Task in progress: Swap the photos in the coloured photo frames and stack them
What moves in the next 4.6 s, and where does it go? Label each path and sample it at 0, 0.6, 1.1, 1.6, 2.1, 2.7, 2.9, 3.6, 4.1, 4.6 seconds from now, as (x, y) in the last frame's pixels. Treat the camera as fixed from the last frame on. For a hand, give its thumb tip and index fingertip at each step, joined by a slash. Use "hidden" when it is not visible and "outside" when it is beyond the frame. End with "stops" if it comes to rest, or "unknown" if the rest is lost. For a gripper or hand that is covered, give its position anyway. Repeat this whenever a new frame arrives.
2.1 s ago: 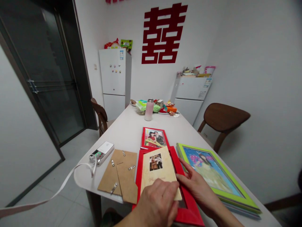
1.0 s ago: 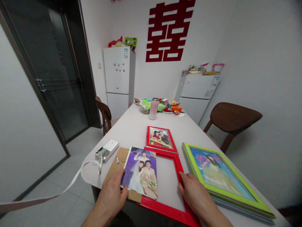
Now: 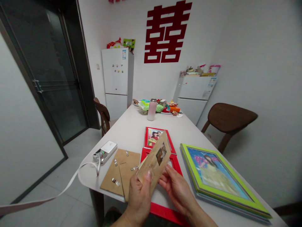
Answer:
purple wedding photo with cream back: (155, 163) (164, 179) (162, 181) (163, 183) (163, 183) hidden hidden hidden hidden hidden
brown backing board: (122, 172) (122, 172) (122, 172) (122, 170) (144, 173) (165, 180) (164, 179) stops
left hand: (149, 170)/(152, 161) (152, 199)/(151, 176) (147, 200)/(151, 177) (107, 197)/(115, 175) (134, 198)/(137, 175) (161, 208)/(157, 188) (167, 219)/(160, 186) (165, 226)/(159, 183) (166, 224)/(158, 184) outside/(159, 186)
right hand: (166, 163)/(161, 159) (174, 168)/(167, 160) (171, 171)/(173, 170) (123, 198)/(122, 174) (162, 196)/(153, 178) (180, 207)/(171, 189) (178, 185)/(172, 177) (172, 187)/(165, 181) (167, 207)/(158, 196) (165, 187)/(156, 181)

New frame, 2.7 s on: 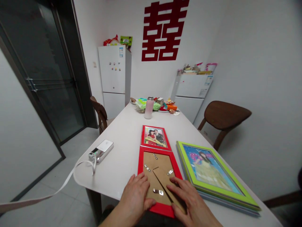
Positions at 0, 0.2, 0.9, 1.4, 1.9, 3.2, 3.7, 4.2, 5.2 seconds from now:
red photo frame: (160, 180) (159, 179) (158, 179) (158, 179) (158, 179) (160, 180) (170, 165) (215, 162) (212, 166)
purple wedding photo with cream back: hidden hidden hidden hidden hidden hidden (173, 160) (214, 161) (212, 165)
left hand: (155, 205)/(152, 186) (161, 216)/(155, 184) (159, 223)/(154, 181) (160, 220)/(153, 182) (158, 224)/(154, 183) (165, 224)/(165, 196) (171, 174)/(164, 164) (202, 174)/(196, 160) (159, 160)/(156, 147)
right hand: (174, 203)/(166, 186) (173, 182)/(167, 174) (166, 185)/(160, 178) (162, 204)/(153, 194) (159, 185)/(151, 179) (163, 151)/(161, 154) (180, 172)/(171, 168) (227, 157)/(222, 154) (172, 179)/(165, 168)

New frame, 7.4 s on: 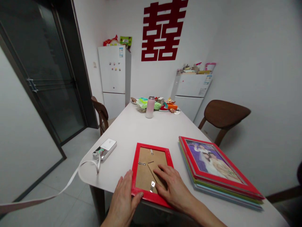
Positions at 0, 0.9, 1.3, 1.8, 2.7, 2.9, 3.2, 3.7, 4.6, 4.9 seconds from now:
red photo frame: (154, 173) (157, 174) (158, 174) (160, 176) (162, 177) stops
photo of couple in red dress and dark suit: hidden hidden hidden hidden hidden hidden (159, 173) (159, 173) (141, 157) (135, 164)
brown backing board: (153, 172) (156, 173) (157, 173) (159, 175) (158, 169) (148, 161) (122, 163) (123, 168) (118, 157) (118, 157)
left hand: (139, 192)/(135, 171) (147, 205)/(144, 191) (147, 207)/(145, 191) (150, 210)/(149, 187) (149, 193)/(146, 168) (139, 168)/(139, 156) (116, 163)/(118, 155) (113, 167)/(112, 156) (137, 163)/(136, 148) (121, 171)/(120, 158)
right hand: (159, 185)/(154, 171) (168, 167)/(164, 170) (151, 164)/(148, 165) (152, 155)/(152, 157) (163, 172)/(159, 162) (155, 166)/(152, 157) (166, 167)/(164, 159) (175, 170)/(173, 158) (176, 165)/(176, 153) (176, 170)/(172, 162)

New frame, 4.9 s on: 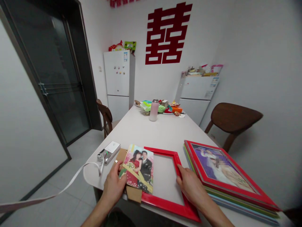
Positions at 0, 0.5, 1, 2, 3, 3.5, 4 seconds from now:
photo of couple in red dress and dark suit: (139, 168) (140, 169) (143, 159) (165, 174) (164, 176) (164, 176) hidden
brown backing board: (122, 159) (122, 159) (122, 159) (122, 159) (126, 170) (131, 167) (169, 173)
left hand: (124, 174)/(124, 161) (125, 178)/(127, 165) (142, 179)/(148, 160) (157, 196)/(157, 177) (113, 199)/(118, 175) (119, 187)/(122, 170) (161, 192)/(157, 175)
right hand: (181, 176)/(177, 167) (169, 173)/(168, 163) (150, 153)/(146, 149) (175, 163)/(170, 156) (124, 195)/(128, 174) (136, 192)/(134, 171) (181, 198)/(175, 180)

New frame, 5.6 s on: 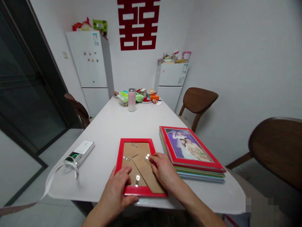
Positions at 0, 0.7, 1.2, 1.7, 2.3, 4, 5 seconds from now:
red photo frame: (189, 146) (189, 146) (189, 146) (189, 146) (189, 146) (189, 146) (175, 157)
red photo frame: (139, 166) (139, 165) (137, 156) (140, 163) (140, 167) (169, 139) (175, 140)
brown backing board: (139, 165) (142, 163) (143, 153) (145, 159) (139, 165) hidden hidden
stack of green and blue photo frames: (196, 173) (196, 173) (196, 173) (196, 173) (196, 173) (196, 173) (179, 168)
right hand: (154, 162)/(148, 160) (149, 166)/(151, 158) (137, 178)/(134, 178) (143, 189)/(142, 187) (127, 158)/(126, 162) (187, 137)/(178, 132) (193, 147)/(185, 149)

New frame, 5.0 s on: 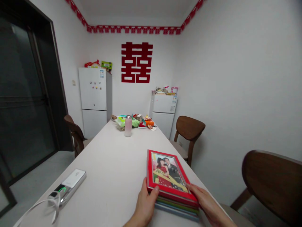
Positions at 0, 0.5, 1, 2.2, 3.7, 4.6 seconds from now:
red photo frame: (171, 194) (135, 168) (129, 175) stops
red photo frame: (169, 173) (134, 154) (127, 160) (131, 156) outside (135, 218)
photo of couple in red dress and dark suit: (168, 172) (134, 153) (128, 157) (131, 154) hidden hidden
brown backing board: hidden hidden hidden hidden outside (134, 214)
stack of green and blue photo frames: (175, 208) (133, 176) (125, 185) stops
left hand: (157, 186)/(152, 176) (124, 160)/(124, 159) (136, 153)/(124, 138) unknown

